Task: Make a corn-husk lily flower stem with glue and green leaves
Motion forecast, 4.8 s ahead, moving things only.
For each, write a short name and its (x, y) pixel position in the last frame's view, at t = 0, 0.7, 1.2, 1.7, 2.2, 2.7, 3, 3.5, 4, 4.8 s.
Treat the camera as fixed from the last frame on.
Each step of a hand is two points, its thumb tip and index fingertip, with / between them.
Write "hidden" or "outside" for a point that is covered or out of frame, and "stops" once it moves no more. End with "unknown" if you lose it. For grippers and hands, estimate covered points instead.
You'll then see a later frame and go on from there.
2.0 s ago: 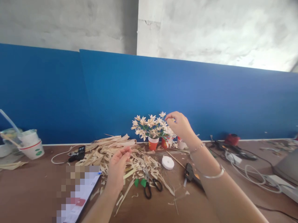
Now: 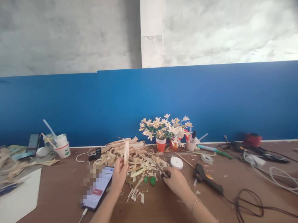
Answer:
black-handled scissors: (163, 173) (163, 173) (163, 170) (158, 174) (154, 185) (153, 183) (153, 183) (154, 183) (154, 183) (155, 187)
pale corn husk piece: (126, 153) (148, 175) (148, 170) (143, 170) (135, 167) stops
left hand: (128, 163)/(127, 161) (142, 175)/(141, 172) (155, 171)/(153, 178) (148, 167)/(149, 172) (138, 161)/(139, 168) stops
right hand: (165, 177)/(162, 173) (158, 173)/(161, 167) (156, 172)/(161, 166) (152, 176)/(157, 171) (149, 189)/(151, 186) (149, 187)/(152, 186) (149, 187)/(152, 186) (150, 187)/(154, 186) (152, 188)/(155, 186) (153, 195)/(155, 191)

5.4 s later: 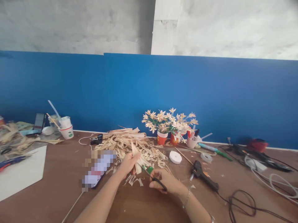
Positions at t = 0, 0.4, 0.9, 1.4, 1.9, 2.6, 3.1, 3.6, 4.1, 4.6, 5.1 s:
black-handled scissors: (152, 178) (152, 177) (152, 180) (152, 180) (153, 179) (154, 176) (153, 175) (154, 174) (157, 174) (158, 176) (158, 177)
left hand: (141, 154)/(139, 161) (140, 154)/(137, 159) (138, 153)/(136, 158) (139, 153)/(137, 159) (140, 153)/(137, 158) (137, 151)/(135, 158) (136, 152)/(134, 162) (139, 154)/(139, 161) (137, 152)/(137, 155) (141, 156)/(140, 158) (143, 158)/(141, 160)
right hand: (149, 187)/(152, 182) (149, 186)/(152, 181) (149, 189)/(152, 183) (149, 189)/(152, 183) (150, 189)/(154, 183) (149, 184)/(154, 180) (149, 182)/(153, 178) (148, 180)/(154, 176) (153, 181)/(156, 178) (155, 184)/(158, 180) (156, 185)/(157, 182)

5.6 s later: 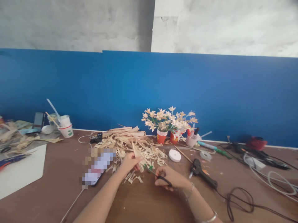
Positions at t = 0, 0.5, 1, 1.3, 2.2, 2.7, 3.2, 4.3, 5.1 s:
black-handled scissors: (158, 176) (158, 176) (158, 177) (159, 177) (152, 168) (155, 168) (160, 163) (159, 165) (154, 171)
pale corn husk piece: (137, 155) (138, 155) (139, 156) (140, 156) (142, 159) (141, 159) (143, 158) (140, 157) (134, 153)
left hand: (143, 157)/(141, 160) (144, 158)/(141, 161) (144, 159)/(141, 161) (144, 159)/(141, 161) (146, 160)/(146, 161) (144, 156)/(143, 157) (153, 166)/(152, 165) (144, 155)/(142, 157) (141, 152)/(140, 155)
right hand: (156, 184)/(157, 180) (156, 185)/(157, 180) (157, 187)/(158, 182) (157, 186)/(158, 181) (153, 171)/(152, 163) (149, 169)/(153, 163) (152, 165)/(157, 160) (151, 165)/(155, 162) (148, 174)/(150, 175)

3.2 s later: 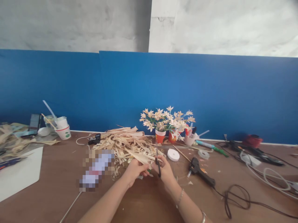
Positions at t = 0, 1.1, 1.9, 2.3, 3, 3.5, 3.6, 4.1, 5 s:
black-handled scissors: (158, 163) (158, 165) (153, 171) (153, 171) (152, 172) (152, 175) (152, 176) stops
pale corn husk piece: (142, 159) (139, 157) (133, 153) (132, 153) (133, 152) (135, 153) (135, 153) (138, 155) (134, 154)
left hand: (151, 166)/(151, 165) (142, 155)/(141, 158) (140, 152)/(139, 155) (139, 151)/(138, 155) (140, 151)/(139, 155) (141, 154)/(139, 159) (141, 155)/(139, 160) (141, 157)/(140, 162) (138, 152)/(137, 158)
right hand: (150, 165)/(156, 159) (150, 165)/(154, 162) (147, 175)/(149, 175) (147, 174)/(149, 176) (148, 178)/(150, 179) (148, 182)/(151, 183) (148, 183)/(151, 183) (149, 185)/(152, 185) (149, 185)/(151, 185)

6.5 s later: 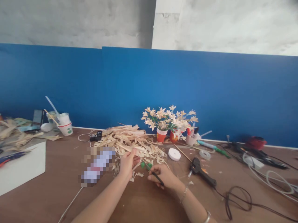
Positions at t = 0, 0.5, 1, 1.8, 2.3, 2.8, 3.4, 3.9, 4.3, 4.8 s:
black-handled scissors: (153, 173) (152, 173) (157, 167) (158, 166) (153, 172) (149, 168) (149, 170) (149, 170) (150, 168) (155, 174)
pale corn husk piece: (131, 150) (131, 151) (130, 151) (130, 150) (124, 151) (130, 156) (131, 155) (132, 155) (132, 157) (124, 146)
left hand: (138, 149)/(137, 153) (138, 149)/(136, 154) (136, 149)/(136, 152) (137, 149)/(137, 153) (132, 147)/(132, 150) (141, 153)/(140, 155) (140, 151)/(138, 159) (140, 151)/(139, 153) (142, 153)/(142, 157) (133, 146)/(130, 153)
right hand: (147, 178)/(150, 177) (147, 178)/(150, 176) (150, 173)/(152, 169) (150, 171)/(153, 163) (147, 176)/(149, 172) (142, 171)/(146, 171) (141, 172)/(146, 172) (142, 172)/(146, 172) (142, 170)/(147, 171) (150, 179)/(152, 180)

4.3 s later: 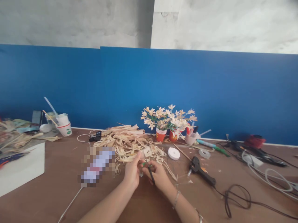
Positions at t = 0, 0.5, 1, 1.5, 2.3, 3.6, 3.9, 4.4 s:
black-handled scissors: (149, 167) (154, 173) (154, 164) (155, 164) (151, 169) (151, 171) (151, 171) (151, 174)
pale corn husk piece: (132, 157) (123, 146) (132, 148) (140, 155) (132, 149) (133, 148) (133, 149) (133, 151)
left hand: (142, 152)/(141, 157) (133, 146)/(129, 153) (141, 151)/(140, 152) (150, 160)/(147, 162) (142, 151)/(140, 151) (139, 147)/(138, 156) (140, 147)/(136, 154) (140, 149)/(137, 153)
right hand: (142, 169)/(146, 171) (150, 179)/(152, 179) (147, 163)/(149, 167) (148, 164)/(151, 167) (145, 172)/(147, 175) (145, 173)/(149, 176) (145, 175)/(150, 177) (145, 178)/(150, 181)

